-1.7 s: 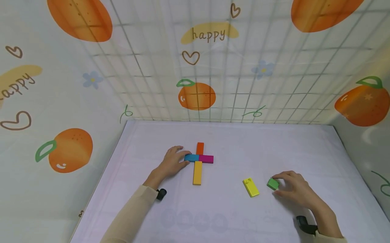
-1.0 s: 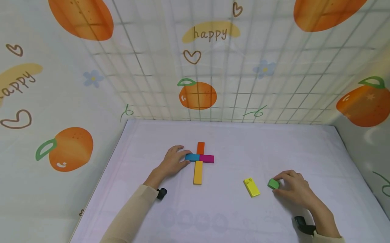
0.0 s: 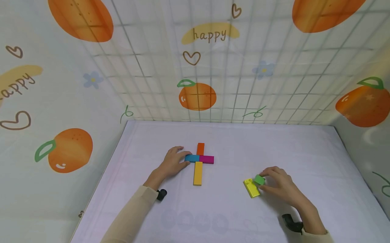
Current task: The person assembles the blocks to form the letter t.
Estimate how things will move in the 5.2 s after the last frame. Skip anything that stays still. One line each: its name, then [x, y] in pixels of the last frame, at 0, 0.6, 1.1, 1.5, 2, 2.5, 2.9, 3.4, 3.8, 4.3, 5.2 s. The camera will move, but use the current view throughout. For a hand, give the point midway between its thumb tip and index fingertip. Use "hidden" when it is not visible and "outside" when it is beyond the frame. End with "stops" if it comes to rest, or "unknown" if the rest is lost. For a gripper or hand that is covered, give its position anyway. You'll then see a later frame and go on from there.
green square block: [259, 180] [243, 182] [231, 184] [221, 185] [210, 187] [204, 191] [202, 192] stops
right hand: [257, 182] [242, 184] [230, 186] [220, 188] [209, 190] [203, 192] [202, 194] [200, 194] [199, 194] [200, 193] [226, 184]

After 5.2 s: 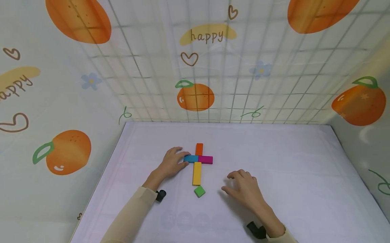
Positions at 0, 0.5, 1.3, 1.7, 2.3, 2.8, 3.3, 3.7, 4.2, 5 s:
bright yellow rectangular block: [250, 187] [250, 187] [251, 187] [251, 186] [250, 185] [244, 185] [236, 187] [229, 189] [222, 191] [214, 196]
right hand: [225, 183] [243, 180] [247, 187] [248, 186] [248, 185] [241, 185] [233, 187] [226, 189] [218, 192] [211, 197]

